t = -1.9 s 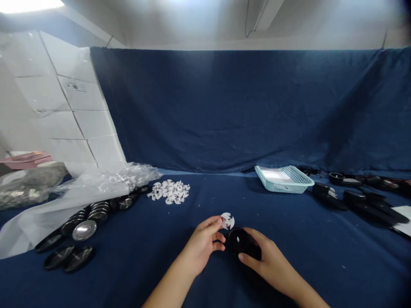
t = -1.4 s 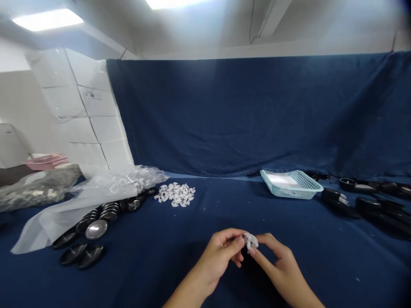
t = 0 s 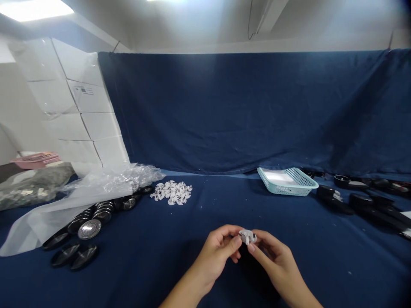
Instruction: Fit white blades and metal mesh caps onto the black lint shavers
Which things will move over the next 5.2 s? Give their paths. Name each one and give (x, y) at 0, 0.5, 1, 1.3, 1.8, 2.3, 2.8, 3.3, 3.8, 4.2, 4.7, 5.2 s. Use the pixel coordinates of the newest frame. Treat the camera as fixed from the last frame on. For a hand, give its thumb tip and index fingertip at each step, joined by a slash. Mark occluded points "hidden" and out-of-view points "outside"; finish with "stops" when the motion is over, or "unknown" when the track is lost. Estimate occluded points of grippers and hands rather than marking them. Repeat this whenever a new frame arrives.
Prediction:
left hand: (243, 238)/(247, 234) (241, 235)/(245, 233) (242, 237)/(245, 231) (243, 238)/(243, 230) (243, 235)/(244, 231) (243, 237)/(244, 231) (243, 238)/(245, 235) (240, 237)/(241, 227) (238, 238)/(243, 229) (237, 238)/(242, 226) (236, 238)/(244, 230) (239, 244)/(244, 232)
right hand: (250, 245)/(246, 237) (247, 249)/(244, 236) (249, 247)/(244, 236) (249, 248)/(244, 237) (249, 246)/(244, 236) (249, 248)/(244, 237) (250, 246)/(247, 234) (251, 246)/(251, 225) (248, 252)/(247, 227) stops

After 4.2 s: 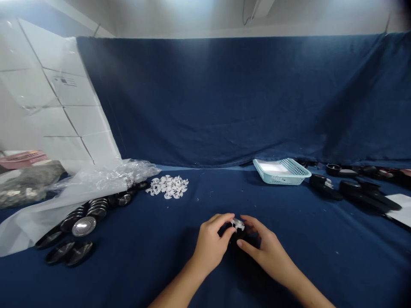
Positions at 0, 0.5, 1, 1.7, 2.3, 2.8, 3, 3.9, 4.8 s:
left hand: (232, 228)/(236, 216) (231, 228)/(239, 220) (233, 234)/(239, 221) (240, 239)/(244, 229) (238, 239)/(241, 230) (238, 239)/(242, 229) (238, 238)/(242, 226) (241, 240)/(243, 223) (246, 245)/(245, 219)

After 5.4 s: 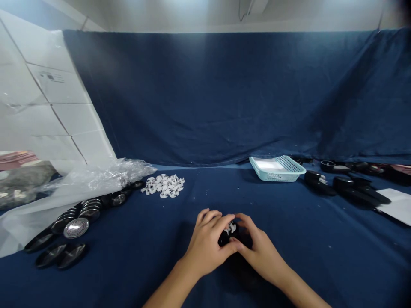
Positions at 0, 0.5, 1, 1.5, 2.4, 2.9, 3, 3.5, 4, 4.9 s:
black lint shaver: (240, 255) (239, 255) (239, 243) (237, 249) (240, 242) (237, 241) (237, 240) (235, 240) (245, 230) (253, 222)
white blade rotor: (231, 228) (228, 227) (231, 228) (229, 227) (231, 220) (231, 218) (231, 219) (228, 219) (242, 209) (253, 204)
metal mesh cap: (76, 228) (76, 228) (76, 228) (76, 228) (76, 228) hidden hidden hidden (219, 212) (210, 206)
left hand: (241, 245)/(237, 219) (239, 241)/(231, 214) (252, 268)/(240, 219) (182, 194)/(180, 193) (130, 208)/(129, 203) unknown
right hand: (235, 240)/(234, 217) (234, 241)/(233, 218) (234, 241)/(233, 219) (235, 240)/(236, 218) (235, 231)/(236, 214) (235, 231)/(235, 213) (236, 231)/(236, 212) (233, 234)/(234, 208) (245, 220)/(245, 202) (258, 211)/(252, 211)

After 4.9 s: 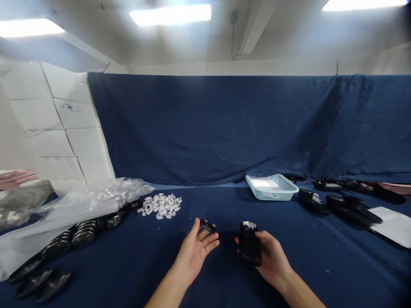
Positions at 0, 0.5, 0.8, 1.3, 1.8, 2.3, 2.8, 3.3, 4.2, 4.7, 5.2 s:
black lint shaver: (249, 244) (257, 255) (249, 260) (246, 280) (246, 283) (247, 283) (251, 271) stops
white blade rotor: (249, 225) (244, 227) (241, 231) (234, 250) (236, 246) (238, 242) stops
metal mesh cap: (207, 227) (210, 230) (215, 235) (223, 243) (230, 250) (229, 250) (226, 263) (229, 269) (227, 266) (229, 268) (225, 260)
left hand: (201, 219)/(208, 223) (206, 221)/(213, 225) (218, 236)/(213, 224) (227, 250)/(228, 228) (235, 263)/(236, 236) (236, 262)/(236, 236) (238, 270)/(238, 242) (243, 281)/(243, 244) (241, 279)/(238, 235) (241, 282)/(237, 236) (238, 270)/(231, 233)
right hand: (254, 232)/(248, 232) (251, 234)/(240, 231) (243, 241)/(238, 232) (238, 237)/(226, 247) (239, 240)/(223, 250) (239, 240)/(223, 251) (248, 233)/(231, 240) (248, 234)/(236, 241) (246, 234)/(233, 242) stops

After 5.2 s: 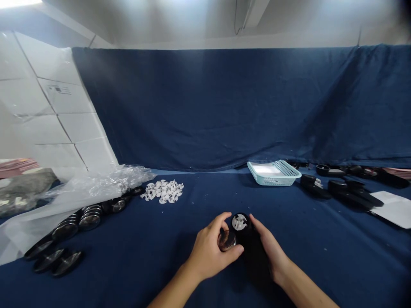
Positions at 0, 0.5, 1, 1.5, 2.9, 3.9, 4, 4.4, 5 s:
black lint shaver: (252, 252) (245, 254) (242, 256) (243, 253) (246, 243) (254, 255) (253, 251) (245, 241) (244, 244)
metal mesh cap: (227, 240) (228, 228) (231, 229) (228, 227) (228, 230) (231, 231) (231, 229) (227, 231) (224, 237)
left hand: (239, 249)/(232, 216) (233, 236)/(232, 213) (238, 241)/(235, 214) (235, 233)/(233, 213) (228, 226)/(230, 215) (236, 251)/(234, 217) (237, 248)/(231, 217) (230, 229)/(232, 228) (225, 221)/(229, 237)
right hand: (248, 217)/(232, 224) (245, 220)/(233, 220) (244, 222)/(234, 218) (244, 227)/(240, 213) (238, 247)/(237, 230) (243, 223)/(236, 222) (242, 225)/(236, 219) (238, 245)/(237, 221) (239, 248)/(231, 228)

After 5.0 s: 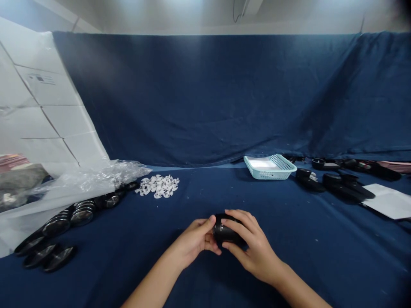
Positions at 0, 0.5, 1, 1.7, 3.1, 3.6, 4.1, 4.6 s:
metal mesh cap: (216, 231) (224, 222) (223, 222) (219, 226) (223, 223) (219, 227) (215, 232) (217, 229)
left hand: (217, 216)/(221, 230) (226, 229)/(223, 207) (225, 231)/(223, 213) (219, 217)/(222, 230) (226, 231)/(223, 212) (220, 218)/(222, 218) (216, 213)/(219, 230) (219, 217)/(222, 225)
right hand: (231, 242)/(223, 223) (235, 224)/(233, 209) (233, 226)/(232, 211) (229, 240)/(228, 218) (233, 224)/(232, 213) (228, 242)/(229, 218) (228, 245)/(223, 227) (230, 244)/(225, 222)

